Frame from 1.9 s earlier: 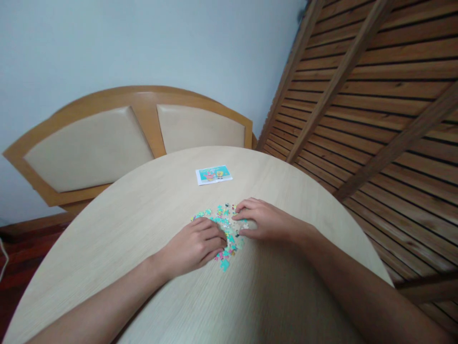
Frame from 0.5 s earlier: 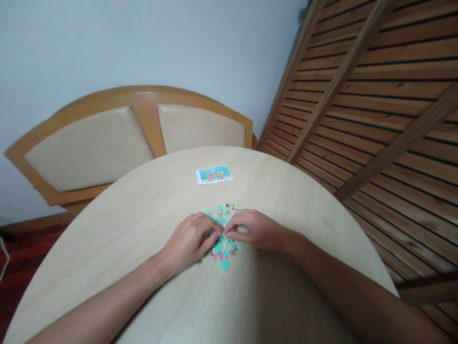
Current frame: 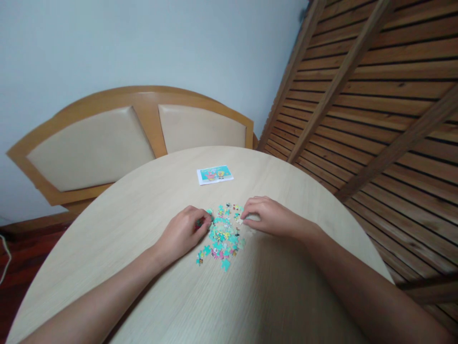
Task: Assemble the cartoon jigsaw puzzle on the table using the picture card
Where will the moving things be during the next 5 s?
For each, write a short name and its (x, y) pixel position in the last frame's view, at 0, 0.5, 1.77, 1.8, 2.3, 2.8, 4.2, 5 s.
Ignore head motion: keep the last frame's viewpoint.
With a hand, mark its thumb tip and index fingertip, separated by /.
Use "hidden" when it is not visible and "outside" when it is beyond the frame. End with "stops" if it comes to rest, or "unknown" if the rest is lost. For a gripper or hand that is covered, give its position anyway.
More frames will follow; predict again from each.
left hand: (209, 222)/(210, 225) (222, 240)/(230, 225) (223, 242)/(231, 228) (223, 242)/(231, 229) (223, 245)/(234, 231) (224, 244)/(233, 232) (224, 247)/(230, 220) (222, 237)/(227, 220)
right hand: (243, 222)/(240, 221) (238, 225)/(232, 217) (236, 221)/(234, 221) (236, 219)/(234, 220) (237, 222)/(232, 220) (232, 226)/(234, 229) (233, 219)/(229, 220) (252, 233)/(244, 226)

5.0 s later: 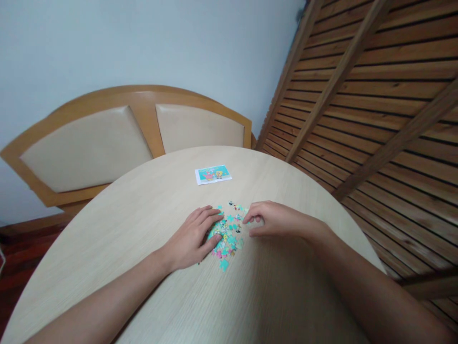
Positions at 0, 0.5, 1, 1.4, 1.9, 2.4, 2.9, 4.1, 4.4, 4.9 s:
pile of colorful jigsaw pieces: (226, 234) (226, 235) (225, 236) (224, 236) (226, 234) (222, 233) (218, 231) (220, 227) (223, 223) (224, 225)
left hand: (220, 236)/(226, 219) (221, 228)/(220, 231) (221, 228)/(219, 231) (222, 230)/(223, 228) (219, 234)/(226, 224) (216, 233)/(215, 208) (212, 224)/(210, 206) (210, 223)/(212, 208) (211, 221)/(210, 205) (223, 241)/(219, 209)
right hand: (251, 233)/(243, 226) (251, 236)/(245, 230) (233, 224)/(233, 225) (235, 225)/(229, 225) (248, 235)/(244, 236) (234, 228)/(228, 219) (226, 244)/(219, 212) (222, 248)/(223, 211) (220, 265)/(215, 224) (230, 239)/(232, 202)

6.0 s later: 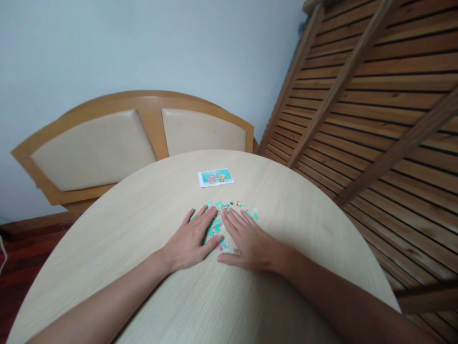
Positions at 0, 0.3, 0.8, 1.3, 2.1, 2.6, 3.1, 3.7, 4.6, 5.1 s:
pile of colorful jigsaw pieces: (222, 224) (221, 228) (224, 227) (222, 229) (213, 212) (213, 212) (220, 210) (217, 212) (216, 209) (214, 209)
left hand: (221, 239)/(219, 211) (222, 249)/(229, 224) (218, 243)/(227, 231) (218, 244)/(214, 209) (205, 224)/(206, 202) (214, 223)/(207, 199) (211, 219)/(206, 205) (218, 230)/(214, 208) (218, 231)/(208, 204) (200, 212)/(201, 198)
right hand: (216, 262)/(221, 217) (221, 256)/(225, 214) (219, 270)/(225, 221) (231, 267)/(229, 210) (203, 230)/(212, 196) (214, 203)/(214, 202) (228, 191)/(223, 188) (221, 212)/(218, 194) (221, 211)/(220, 193) (212, 226)/(219, 193)

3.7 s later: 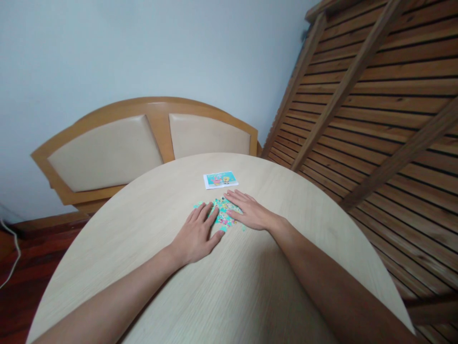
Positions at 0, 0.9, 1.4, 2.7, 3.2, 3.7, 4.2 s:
pile of colorful jigsaw pieces: (223, 213) (221, 210) (219, 210) (222, 205) (219, 202) stops
left hand: (223, 231)/(219, 209) (223, 231)/(214, 205) (206, 212)/(206, 199) (212, 224)/(215, 206) (219, 238)/(225, 224) (215, 224)/(212, 205) (207, 214)/(207, 203)
right hand: (226, 213)/(223, 195) (226, 212)/(225, 195) (217, 226)/(224, 194) (229, 217)/(229, 197) (238, 207)/(235, 199) (231, 204)/(225, 192) (224, 216)/(227, 191)

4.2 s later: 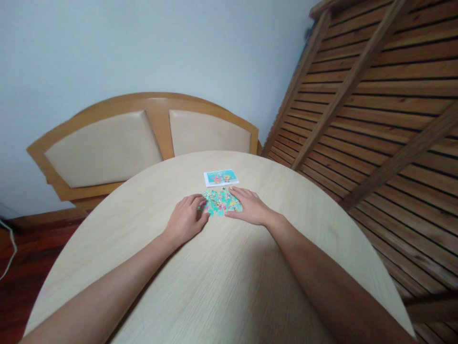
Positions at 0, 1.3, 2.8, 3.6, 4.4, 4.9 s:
pink jigsaw piece: hidden hidden hidden hidden (225, 221) (233, 241)
left hand: (207, 212)/(207, 201) (203, 210)/(205, 210) (219, 232)/(224, 220) (219, 238)/(223, 211) (221, 242)/(228, 224) (220, 246)/(235, 246)
right hand: (225, 215)/(227, 190) (237, 205)/(237, 196) (241, 219)/(238, 205) (231, 229)/(223, 213) (234, 223)/(228, 212) (234, 225)/(226, 214)

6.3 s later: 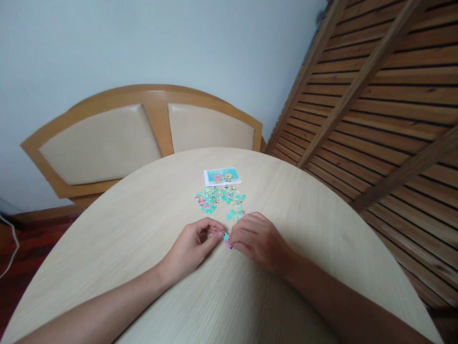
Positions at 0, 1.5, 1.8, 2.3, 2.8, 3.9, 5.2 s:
pink jigsaw piece: (230, 245) (225, 251) (225, 253) (228, 251) (227, 249) hidden (212, 247)
turquoise and pink jigsaw piece: (226, 237) (222, 247) (222, 248) (222, 250) (222, 248) (225, 235) (221, 251)
left hand: (224, 233)/(225, 235) (220, 243)/(228, 247) (222, 245)/(229, 250) (225, 255)/(228, 251) (224, 252)/(229, 248) (200, 236)/(201, 240) (201, 235)/(210, 230)
right hand: (230, 241)/(232, 245) (229, 256)/(232, 257) (231, 255)/(232, 257) (231, 255)/(233, 259) (231, 258)/(228, 257) (233, 243)/(227, 241) (232, 259)/(226, 257)

